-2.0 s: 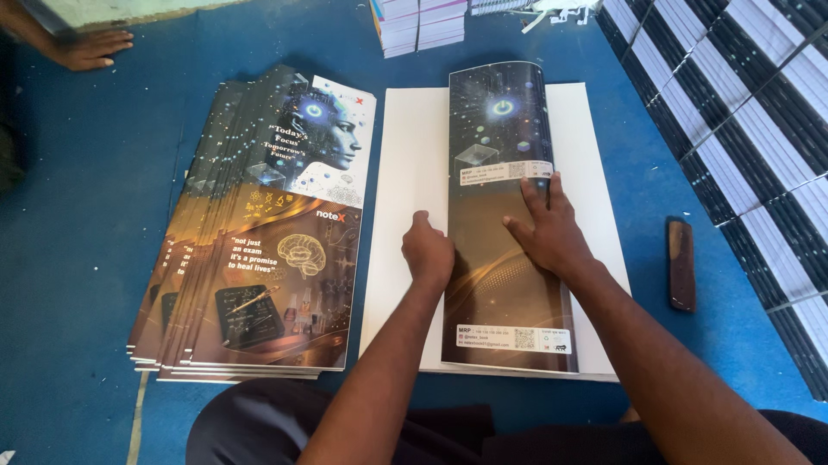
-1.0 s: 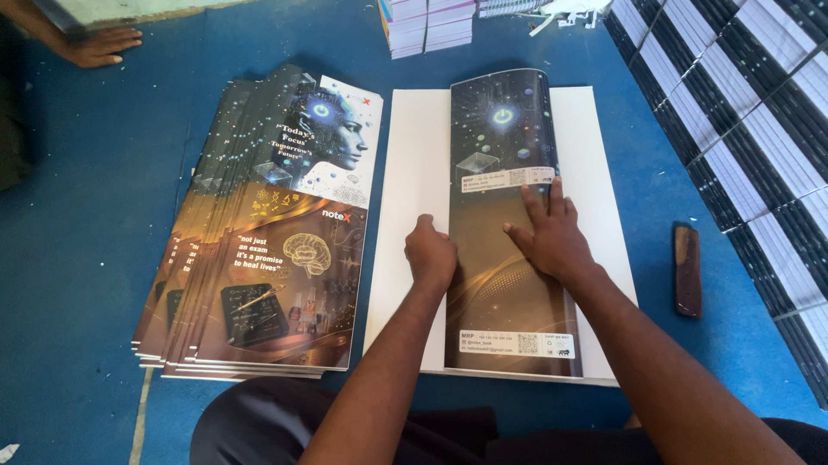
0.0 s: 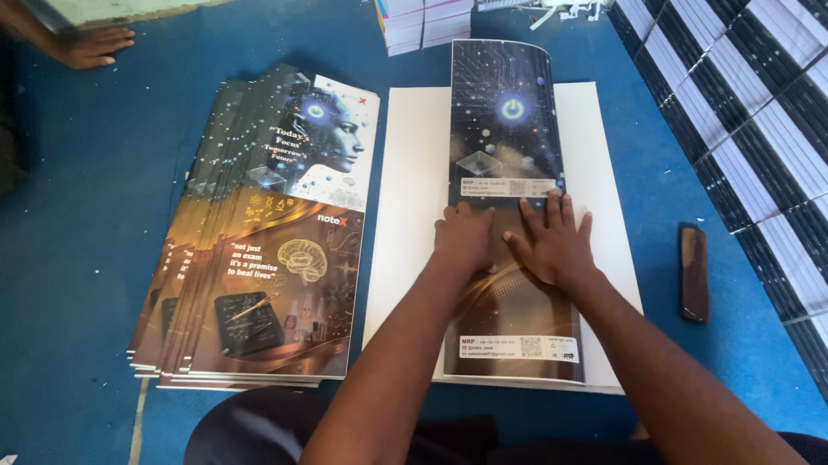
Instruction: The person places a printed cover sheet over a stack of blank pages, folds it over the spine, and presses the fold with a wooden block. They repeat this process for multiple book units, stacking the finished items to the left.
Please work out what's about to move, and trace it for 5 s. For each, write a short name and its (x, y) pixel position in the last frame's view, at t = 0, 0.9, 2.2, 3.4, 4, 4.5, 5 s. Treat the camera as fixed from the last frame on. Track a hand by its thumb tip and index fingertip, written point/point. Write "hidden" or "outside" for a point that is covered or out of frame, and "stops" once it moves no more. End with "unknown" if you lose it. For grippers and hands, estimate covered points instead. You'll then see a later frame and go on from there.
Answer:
dark brown wooden block: (693, 273) hidden (548, 237) (551, 189) (546, 143) (547, 112) (546, 90)
right hand: (509, 236)/(526, 198) (635, 238)/(654, 212) (562, 246)/(544, 216) (565, 201)/(549, 177) (563, 159)/(552, 134) (560, 127)/(552, 105) (560, 106)/(555, 86)

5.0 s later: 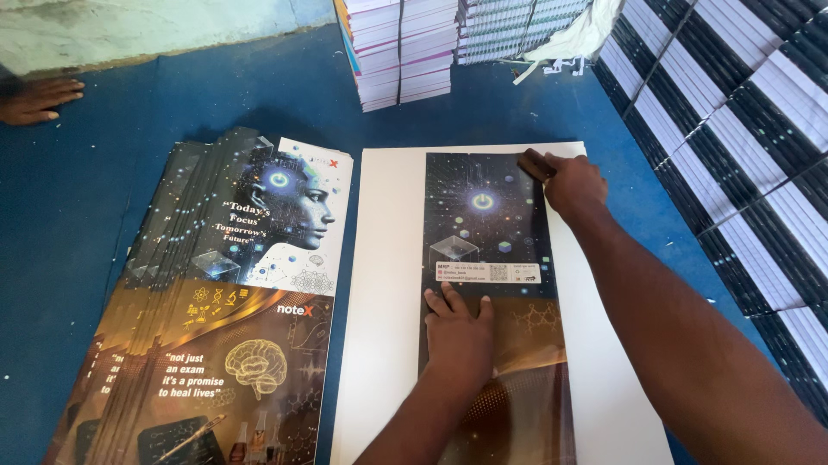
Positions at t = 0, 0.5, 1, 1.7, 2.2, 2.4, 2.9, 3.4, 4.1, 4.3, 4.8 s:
dark brown wooden block: (540, 168) (537, 154) (532, 187) (541, 250) (546, 297) (548, 312) (551, 350) (556, 388) (560, 443) (562, 460) outside
right hand: (553, 177)/(547, 154) (546, 163)/(541, 144) (547, 199)/(537, 175) (560, 257)/(543, 234) (569, 309)/(549, 281) (569, 321)/(549, 294) (576, 363)/(554, 334) (577, 403)/(557, 373) (589, 464)/(558, 428) outside/(558, 445) outside

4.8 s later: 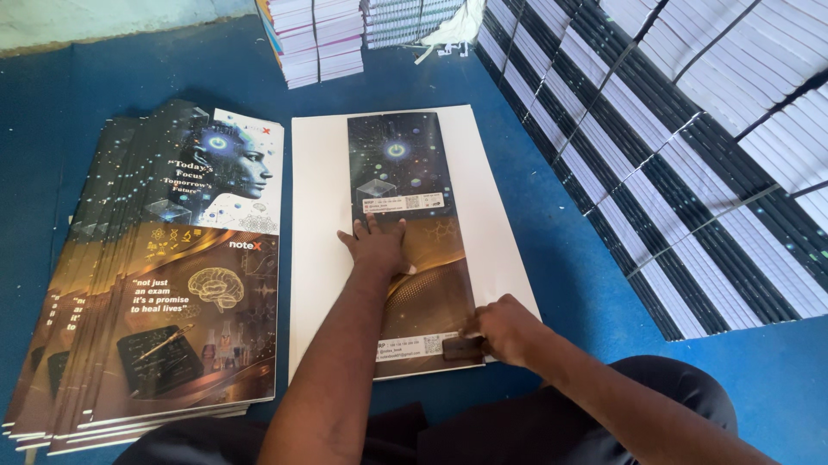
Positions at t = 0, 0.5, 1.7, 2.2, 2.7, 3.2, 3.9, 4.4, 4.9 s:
printed notebook cover with pages: (408, 230) (408, 232) (409, 227) (409, 227) (411, 231) (396, 229) (324, 205) (235, 219) (203, 234)
printed notebook cover with pages: hidden hidden hidden hidden hidden (440, 249) (440, 249) (440, 249) (387, 252)
dark brown wooden block: (467, 347) (467, 366) (535, 221) (531, 237) stops
left hand: (414, 276)/(403, 220) (412, 275)/(404, 219) (410, 273)/(401, 216) (410, 274)/(395, 218) (436, 234)/(426, 235) (448, 236)/(432, 212) (309, 203)/(311, 175) (195, 210)/(196, 179) (144, 246)/(143, 213)
right hand: (484, 351)/(461, 337) (485, 361)/(475, 354) (539, 233)/(548, 211) (464, 262)/(470, 256) (460, 263)/(457, 256) (469, 265)/(447, 240) (470, 268)/(477, 249) (490, 266)/(517, 257) (491, 266)/(515, 263)

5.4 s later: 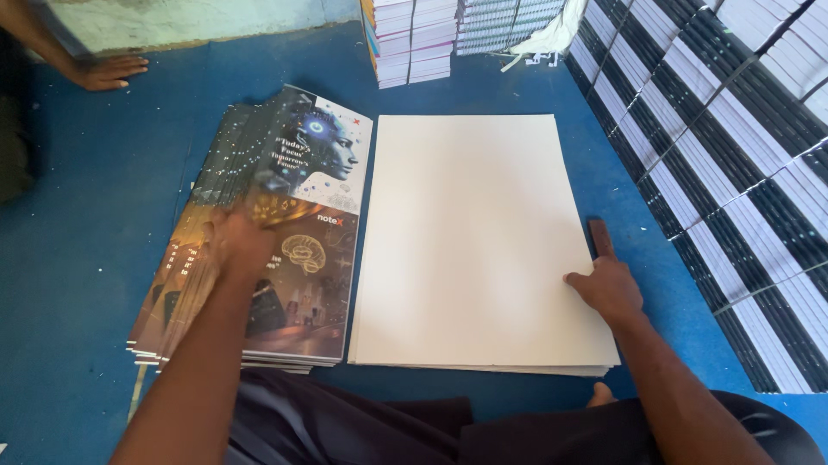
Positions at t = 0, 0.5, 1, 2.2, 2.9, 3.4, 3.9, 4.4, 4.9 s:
printed notebook cover with pages: (475, 234) (484, 236) (488, 236) (485, 233) (515, 234) (535, 231) (557, 236) (555, 233) (540, 235)
left hand: (274, 230)/(253, 182) (335, 240)/(333, 229) (369, 268)/(365, 276) (370, 273)/(365, 266) (396, 269)/(388, 251) (410, 269)/(402, 250) (432, 271)/(423, 254) (440, 271)/(431, 251) (434, 270)/(432, 252)
right hand: (567, 278)/(594, 272) (586, 255)/(590, 245) (589, 253)/(591, 241) (575, 259)/(580, 245) (612, 244)/(615, 225) (629, 234)/(630, 222) (633, 215)/(631, 204) (607, 212)/(606, 197) (555, 231)/(564, 206)

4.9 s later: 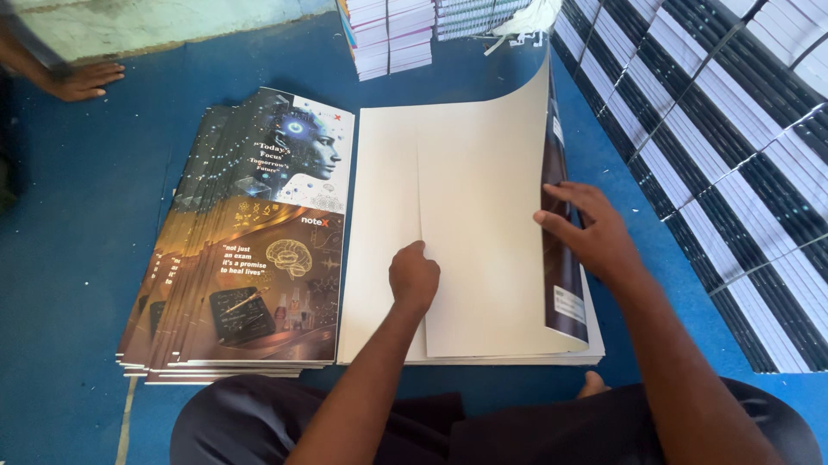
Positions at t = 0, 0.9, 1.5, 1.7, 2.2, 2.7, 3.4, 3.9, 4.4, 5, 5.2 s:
printed notebook cover with pages: (507, 225) (509, 223) (502, 219) (497, 216) (492, 214) (481, 212) (481, 217) stops
left hand: (420, 262)/(419, 243) (423, 261)/(423, 260) (438, 236)/(441, 248) (438, 211)/(444, 241) (448, 215)/(446, 228) (438, 219)/(439, 229) (436, 228)/(427, 237) (434, 236)/(421, 238) (425, 237)/(421, 232) stops
right hand: (537, 217)/(547, 190) (495, 245)/(503, 206) (473, 255)/(477, 219) (460, 261)/(465, 224) (450, 269)/(456, 234) (482, 216)/(488, 188) (489, 209)/(509, 168) (481, 213)/(503, 172) stops

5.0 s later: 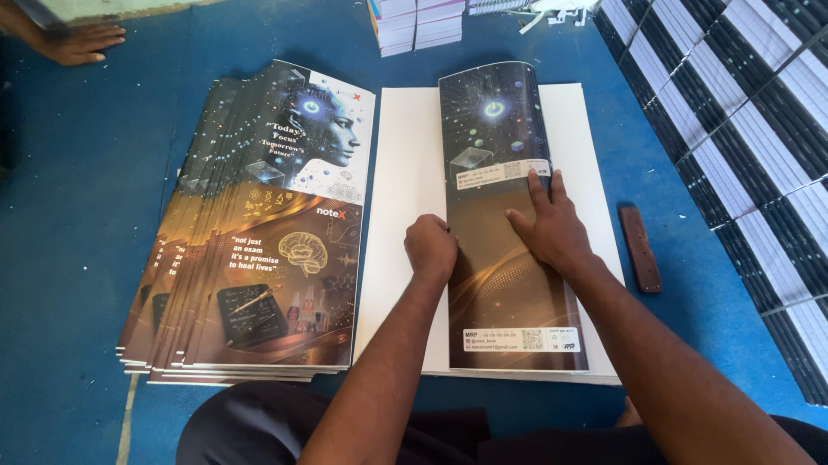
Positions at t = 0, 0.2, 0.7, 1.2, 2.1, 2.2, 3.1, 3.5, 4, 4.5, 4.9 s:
dark brown wooden block: (639, 249) (639, 249) (639, 249) (639, 249) (639, 249) (639, 249) (639, 249) (634, 254) (636, 243) (545, 218) (540, 226)
left hand: (450, 236)/(445, 229) (445, 233)/(445, 228) (466, 225)/(466, 213) (489, 263)/(469, 221) (488, 267)/(488, 202) (488, 267)/(487, 202) (483, 266)/(484, 203) (482, 265)/(484, 207) (479, 267)/(484, 204) (480, 266)/(482, 208) (478, 260)/(480, 207)
right hand: (509, 214)/(534, 170) (508, 215)/(535, 171) (508, 216)/(532, 175) (508, 217)/(533, 174) (501, 222)/(525, 183) (500, 223)/(525, 182) (513, 222)/(538, 184) (606, 228)/(621, 217) (619, 246)/(641, 241) (561, 228)/(545, 204) (550, 239)/(538, 213)

